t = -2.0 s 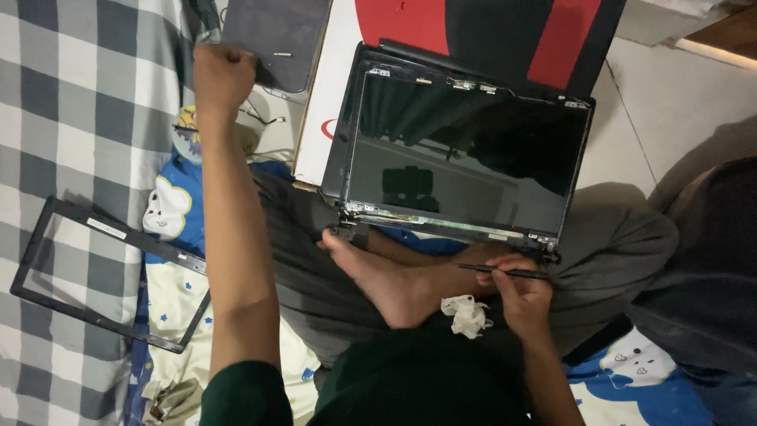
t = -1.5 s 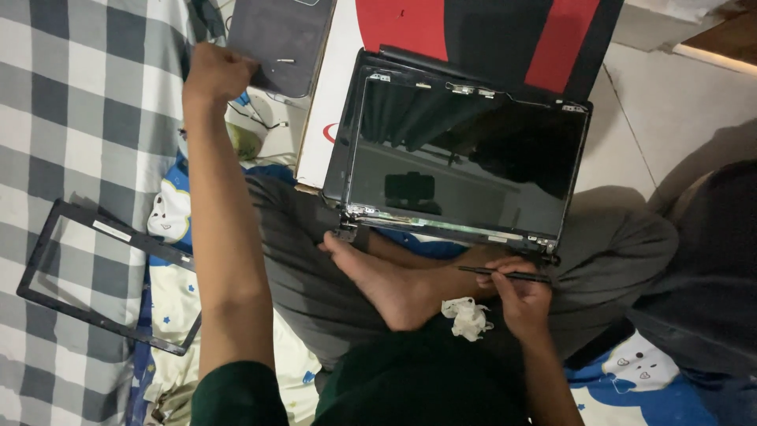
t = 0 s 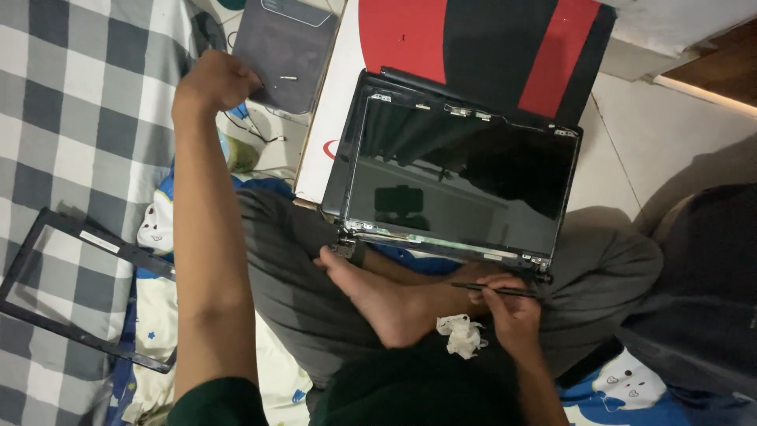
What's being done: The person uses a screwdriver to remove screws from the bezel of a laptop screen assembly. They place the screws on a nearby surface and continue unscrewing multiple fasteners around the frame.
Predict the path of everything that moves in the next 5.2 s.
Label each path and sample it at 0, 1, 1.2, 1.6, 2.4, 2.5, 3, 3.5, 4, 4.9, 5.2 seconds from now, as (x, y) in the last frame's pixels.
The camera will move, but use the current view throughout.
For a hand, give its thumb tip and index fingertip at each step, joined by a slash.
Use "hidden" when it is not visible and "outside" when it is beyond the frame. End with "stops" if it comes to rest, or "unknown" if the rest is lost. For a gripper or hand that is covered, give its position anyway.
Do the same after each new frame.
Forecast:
black precision screwdriver: (497, 289) (561, 320) (588, 322) (598, 281) (581, 267) (574, 268) (596, 262) (588, 264) (608, 269) (601, 266) (596, 267)
left hand: (248, 82)/(250, 94) (293, 155)/(305, 185) (410, 293)/(448, 295) (505, 259)/(506, 292) (500, 253)/(501, 286) (501, 253)/(500, 287) (583, 266)/(618, 245) (613, 265)/(641, 267) (590, 265)/(616, 267) (608, 280)/(623, 266) (619, 272)/(644, 280)
right hand: (485, 292)/(484, 287) (552, 321)/(531, 333) (581, 317)/(552, 320) (594, 274)/(591, 272) (571, 257)/(573, 260) (559, 259)/(565, 262) (557, 250)/(552, 255) (560, 255)/(545, 254) (571, 250)/(569, 254) (556, 253)/(561, 258) (558, 252)/(552, 239)

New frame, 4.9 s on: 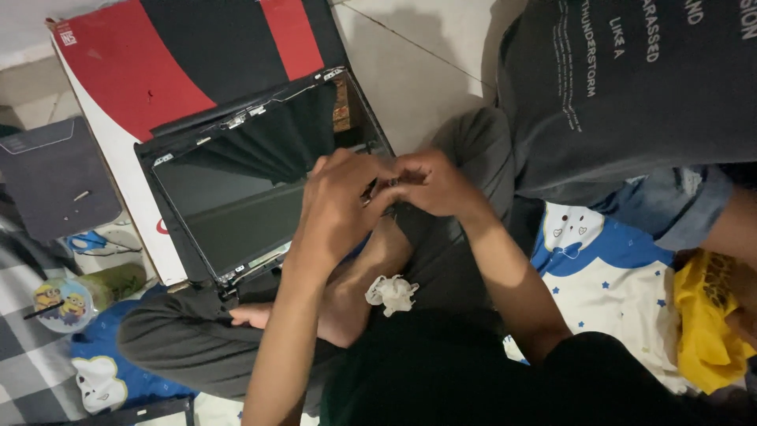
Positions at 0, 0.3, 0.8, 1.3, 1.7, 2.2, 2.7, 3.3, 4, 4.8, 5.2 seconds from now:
black precision screwdriver: (402, 179) (398, 183) (395, 181) (396, 180) (394, 177) (396, 182) (397, 179) (403, 179) (437, 156) (439, 165) (441, 165)
left hand: (401, 190)/(397, 173) (392, 182)/(409, 175) (397, 188)/(409, 169) (405, 182)/(415, 168) (408, 185)/(407, 162) (403, 182)/(412, 175) (391, 182)/(394, 165) (396, 181)/(401, 167) (355, 202)/(362, 188) (392, 209)/(380, 191) (391, 209)/(382, 199)
right hand: (374, 190)/(385, 189) (385, 184)/(369, 178) (383, 185)/(373, 176) (393, 172)/(388, 177) (379, 185)/(371, 175) (383, 177)/(374, 181) (378, 186)/(370, 178) (381, 182)/(368, 180) (433, 158)/(433, 149) (449, 159)/(444, 152) (447, 162)/(442, 154)

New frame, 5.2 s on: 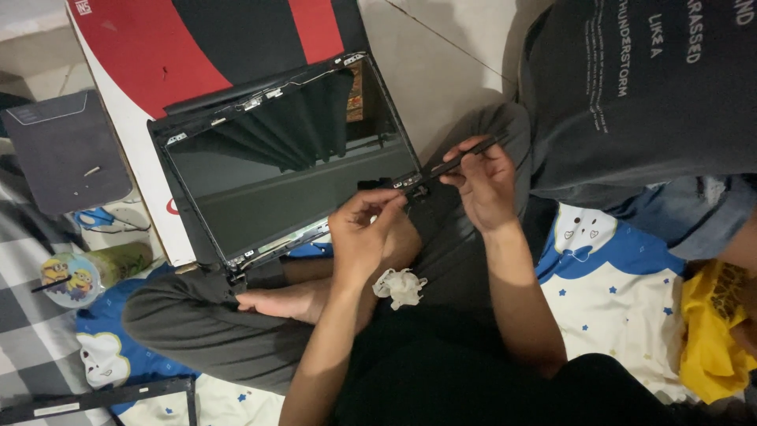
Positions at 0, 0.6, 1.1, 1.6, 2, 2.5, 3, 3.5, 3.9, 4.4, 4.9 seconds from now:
black precision screwdriver: (459, 159) (502, 151) (496, 152) (490, 135) (470, 75) outside outside outside outside outside (347, 15)
left hand: (406, 200)/(398, 190) (222, 208)/(226, 196) (55, 205)/(58, 201) (63, 211)/(72, 192) (16, 175)/(15, 159) (292, 71)/(299, 58) (322, 36)/(327, 19) outside outside outside outside/(335, 1)
right hand: (466, 156)/(461, 147) (504, 147)/(508, 147) (494, 153)/(496, 147) (487, 133)/(487, 137) (477, 62)/(470, 60) outside outside outside outside (350, 5)/(344, 25) (328, 45)/(336, 33)

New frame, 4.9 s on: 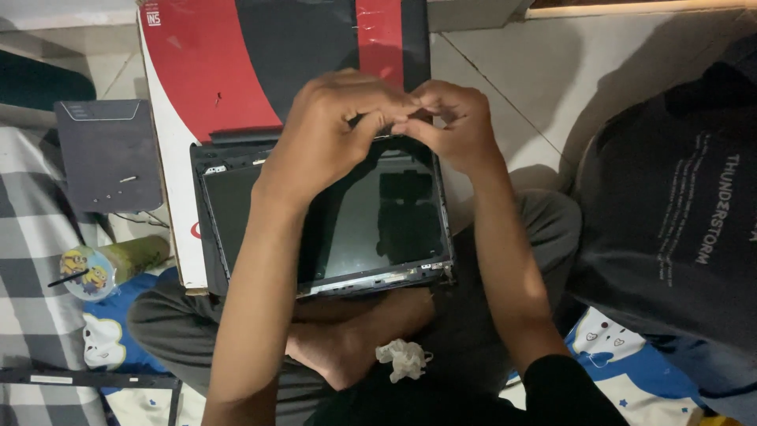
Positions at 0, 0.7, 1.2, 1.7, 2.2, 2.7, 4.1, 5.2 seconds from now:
black precision screwdriver: (420, 115) (412, 114) (412, 103) (416, 109) (396, 107) (538, 169) (471, 216) (470, 214)
laptop screen assembly: (326, 217) (326, 217) (326, 217) (326, 217) (344, 206) (359, 203) (315, 229) (320, 220)
left hand: (403, 106)/(412, 114) (426, 110)/(413, 104) (419, 110)/(412, 99) (406, 104)/(410, 105) (391, 113)/(384, 89) (184, 218)/(204, 223) (190, 311)/(191, 299) (226, 276)/(197, 262)
right hand: (392, 125)/(403, 119) (414, 117)/(410, 114) (408, 111)/(392, 104) (395, 120)/(402, 106) (393, 122)/(406, 109) (515, 154)/(510, 169) (436, 206)/(439, 197) (438, 201)/(443, 198)

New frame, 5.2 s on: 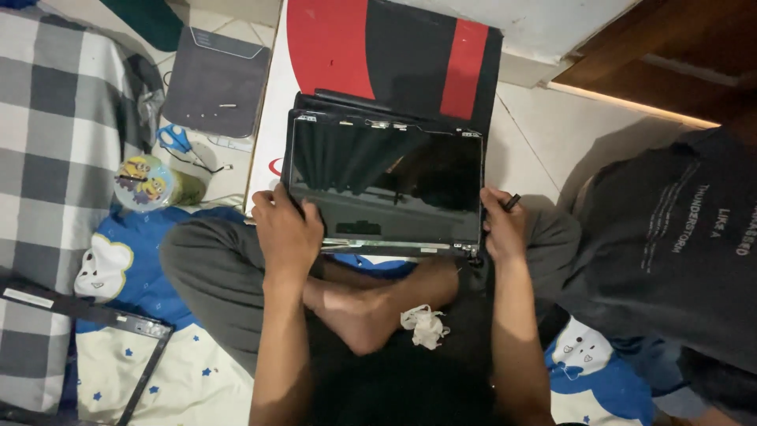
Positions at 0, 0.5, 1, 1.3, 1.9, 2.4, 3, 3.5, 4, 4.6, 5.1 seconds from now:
black precision screwdriver: (506, 206) (537, 130) (505, 110) (508, 109) (500, 107) (503, 104) (508, 102) (510, 103) (509, 97) (497, 95) (493, 92)
laptop screen assembly: (384, 185) (394, 173) (394, 170) (392, 173) (398, 167) (429, 149) stops
left hand: (305, 204)/(281, 187) (361, 154)/(356, 133) (450, 144)/(454, 121) (448, 145)/(450, 126) (456, 139)/(460, 114) (519, 83)/(532, 87) (517, 82)/(541, 85) (520, 90)/(528, 89) (524, 85)/(518, 92) (512, 91)/(502, 86) (508, 87)/(508, 87)
right hand: (483, 191)/(485, 192) (561, 110)/(536, 108) (521, 96)/(503, 105) (523, 97)/(506, 106) (499, 101)/(489, 104) (484, 107)/(474, 102) (491, 104)/(492, 97) (486, 106)/(489, 103) (487, 104)/(492, 101) (488, 105)/(487, 123) (477, 116)/(478, 92)

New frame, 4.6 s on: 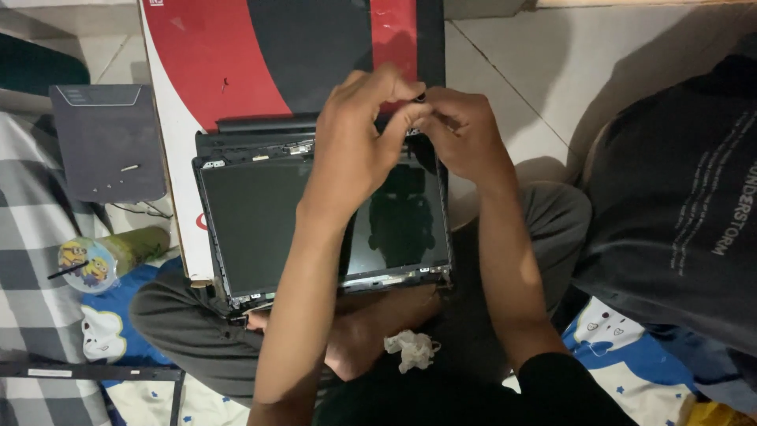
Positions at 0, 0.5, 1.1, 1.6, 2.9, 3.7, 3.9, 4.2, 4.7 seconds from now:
black precision screwdriver: (419, 104) (411, 102) (399, 138) hidden hidden hidden hidden hidden hidden
laptop screen assembly: (324, 221) (324, 221) (314, 241) (308, 233) (299, 232) (301, 229) (308, 224) (305, 223) (310, 219)
left hand: (427, 108)/(409, 107) (422, 101)/(422, 101) (408, 129)/(394, 153) (363, 167)/(371, 137) (376, 172)/(376, 140) (371, 170)/(372, 143) (368, 169)/(374, 141) (365, 169)/(372, 142) (363, 165)/(368, 140)
right hand: (417, 112)/(424, 132) (404, 132)/(397, 99) (424, 125)/(435, 138) (419, 113)/(444, 119) (393, 145)/(426, 129) (402, 129)/(450, 129) (437, 120)/(459, 136) (429, 122)/(447, 129) (440, 116)/(469, 127)

